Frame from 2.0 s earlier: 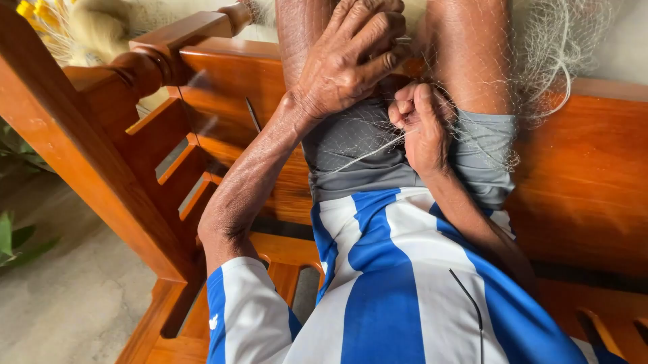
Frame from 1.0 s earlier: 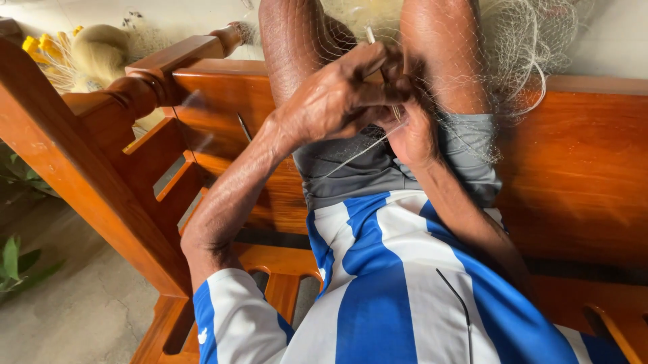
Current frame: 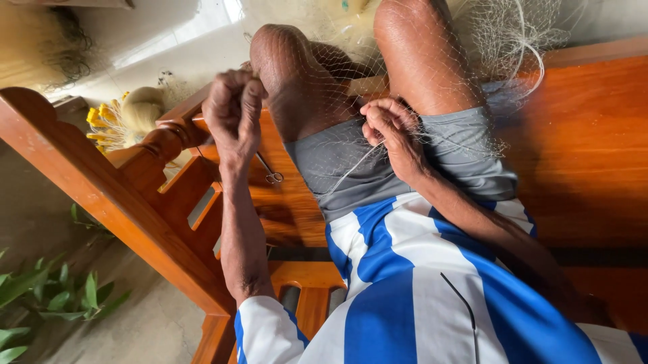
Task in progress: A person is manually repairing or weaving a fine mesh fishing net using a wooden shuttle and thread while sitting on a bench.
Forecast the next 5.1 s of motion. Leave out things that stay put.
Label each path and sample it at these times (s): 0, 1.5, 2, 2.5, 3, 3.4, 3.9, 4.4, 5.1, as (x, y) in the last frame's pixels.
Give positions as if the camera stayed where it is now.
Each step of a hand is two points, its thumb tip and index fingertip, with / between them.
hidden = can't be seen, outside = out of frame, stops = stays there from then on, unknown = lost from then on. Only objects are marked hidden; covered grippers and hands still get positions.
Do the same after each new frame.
wooden netting shuttle: (239, 93) (322, 42) (345, 80) (299, 83) (255, 86) (248, 87) (332, 125) (339, 109) (383, 156)
fine mesh fishing net: (430, 86) (423, 89) (417, 87) (425, 86) (424, 85) (428, 86) (426, 90) (429, 92) (417, 93)
left hand: (254, 78)/(259, 84) (360, 87)/(362, 80) (362, 95)/(362, 95) (337, 164)/(361, 147) (244, 72)/(250, 60) (241, 78)/(248, 70) (353, 139)/(355, 145) (377, 96)/(378, 101) (400, 139)/(400, 123)
right hand: (370, 110)/(363, 107) (380, 108)/(379, 117) (381, 97)/(384, 112) (378, 97)/(371, 88) (373, 104)/(371, 113) (377, 109)/(372, 118) (370, 110)/(366, 114) (365, 112)/(362, 116) (352, 128)/(348, 109)

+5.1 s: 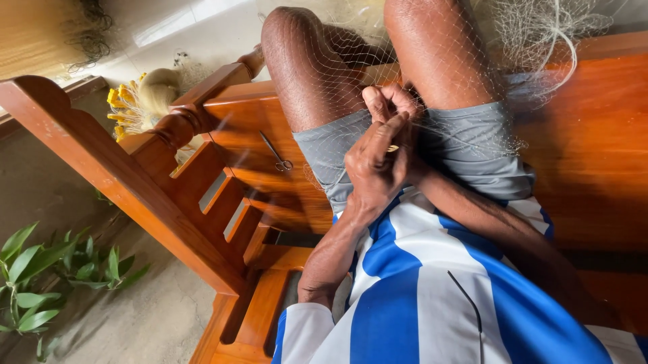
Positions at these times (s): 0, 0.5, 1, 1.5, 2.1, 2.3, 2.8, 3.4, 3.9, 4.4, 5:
wooden netting shuttle: (389, 150) (379, 158) (374, 157) (381, 157) (406, 156) (418, 143) (388, 129) (353, 113) (345, 103) (358, 100) (357, 99)
fine mesh fishing net: (430, 83) (433, 86) (440, 87) (445, 88) (441, 81) (443, 81) (434, 83) (435, 81) (431, 82) stops
left hand: (407, 132)/(408, 116) (401, 137)/(402, 129) (396, 137)/(395, 130) (404, 135)/(404, 136) (420, 151)/(415, 138) (427, 142)/(418, 134) (330, 131)/(332, 86) (341, 120)/(346, 99) (340, 112)/(351, 105) (350, 108)/(361, 101) (350, 99)/(364, 96)
right hand: (361, 117)/(358, 97) (367, 107)/(358, 97) (392, 95)/(371, 109) (385, 97)/(372, 105) (388, 97)/(371, 104) (388, 99)/(376, 101) (383, 102)/(384, 117) (382, 96)/(379, 99) (391, 95)/(383, 104) (385, 97)/(377, 106) (385, 96)/(379, 104)

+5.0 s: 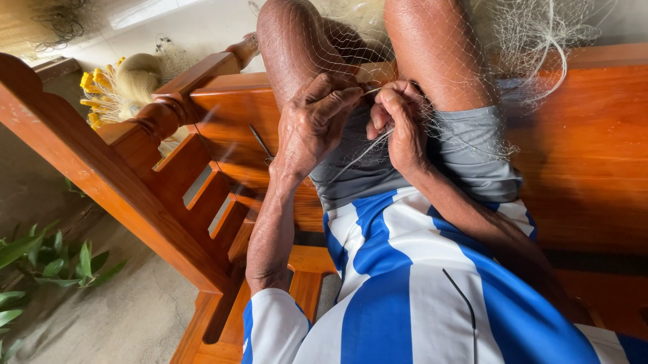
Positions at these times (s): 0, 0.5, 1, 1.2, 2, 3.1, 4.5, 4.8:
wooden netting shuttle: (361, 94) (369, 79) (387, 65) (380, 29) hidden (350, 129) (355, 109) (321, 98)
fine mesh fishing net: (430, 81) (440, 80) (442, 83) (439, 81) (438, 82) (436, 87) (451, 91) (455, 89)
left hand: (354, 94)/(370, 92) (381, 79)/(385, 78) (405, 13)/(386, 33) (370, 7)/(375, 6) (266, 13)/(267, 30) (348, 145)/(352, 120) (340, 81)/(343, 87) (289, 98)/(291, 98)
right hand: (386, 92)/(379, 101) (382, 88)/(376, 91) (385, 92)/(383, 100) (390, 92)/(383, 101) (403, 93)/(388, 110) (372, 110)/(380, 88) (377, 101)/(367, 97) (381, 103)/(372, 100)

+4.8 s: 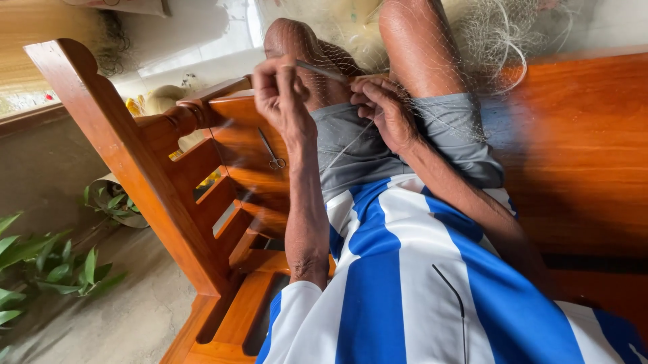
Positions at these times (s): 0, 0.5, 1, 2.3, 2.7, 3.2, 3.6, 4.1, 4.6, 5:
wooden netting shuttle: (312, 69) (310, 60) (318, 32) (349, 29) (347, 42) (343, 61) (356, 53) (332, 47) (312, 42) (316, 35)
fine mesh fishing net: (425, 73) (412, 69) (408, 69) (417, 68) (415, 66) (417, 67) (418, 75) (415, 69) stops
left hand: (286, 66)/(288, 69) (323, 75)/(334, 63) (349, 67)/(356, 64) (361, 56)/(350, 63) (358, 70)/(358, 68) (344, 55)/(349, 58) (356, 52)/(363, 55) (333, 40)/(330, 35) (351, 50)/(340, 54) (351, 49)/(341, 49)
right hand: (365, 87)/(357, 87) (369, 90)/(364, 97) (361, 89)/(354, 96) (363, 90)/(356, 101) (361, 76)/(356, 91) (362, 79)/(358, 75) (360, 84)/(364, 83) (363, 76)/(365, 80) (358, 80)/(360, 69) (355, 89)/(351, 91)

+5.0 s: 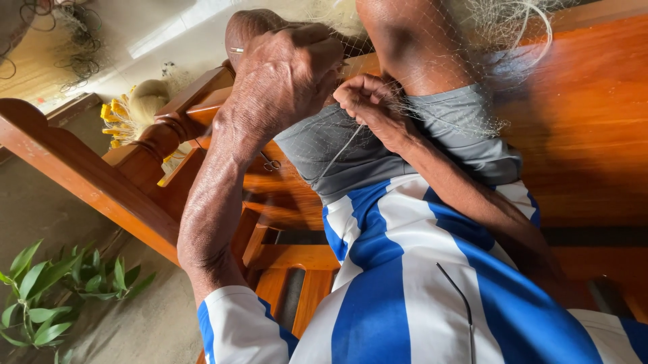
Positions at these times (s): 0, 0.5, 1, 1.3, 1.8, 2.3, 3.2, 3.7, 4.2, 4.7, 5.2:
wooden netting shuttle: (283, 57) (300, 61) (311, 91) (317, 107) (304, 98) (312, 94) (488, 167) (291, 162) (326, 152) (341, 160) (447, 178)
left hand: (328, 64)/(315, 69) (351, 65)/(340, 75) (310, 86)/(329, 46) (298, 112)/(314, 88) (297, 114)/(307, 85) (311, 103)/(318, 88) (466, 163)/(484, 158) (295, 169)/(299, 160) (345, 154)/(346, 154) (339, 162)/(342, 160) (445, 183)/(443, 185)
right hand: (342, 98)/(339, 96) (340, 102)/(352, 103) (343, 85)/(344, 96) (348, 87)/(347, 93) (352, 88)/(350, 95) (351, 91)/(349, 96) (353, 92)/(358, 101) (345, 89)/(343, 97) (376, 92)/(361, 80) (348, 93)/(340, 84) (358, 96)/(346, 97)

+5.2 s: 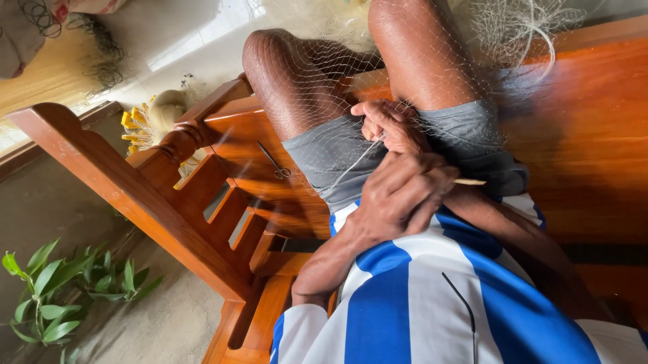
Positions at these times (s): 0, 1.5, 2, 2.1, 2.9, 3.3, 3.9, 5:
wooden netting shuttle: (451, 181) (326, 81) (373, 182) (379, 203) (327, 112) (324, 113) (323, 108) (336, 126)
fine mesh fishing net: (415, 81) (410, 79) (420, 79) (420, 81) (425, 81) (424, 79) (414, 66) (419, 51)
left hand: (448, 186)/(447, 188) (333, 96)/(346, 82) (371, 187)/(383, 172) (373, 215)/(391, 193) (325, 125)/(332, 105) (317, 118)/(329, 109) (328, 123)/(329, 112) (340, 138)/(338, 133)
right hand: (367, 105)/(356, 106) (359, 106)/(360, 103) (371, 101)/(363, 105) (369, 101)/(360, 106) (363, 103)/(364, 103) (364, 98)/(362, 100) (356, 93)/(353, 97) (356, 111)/(350, 89)

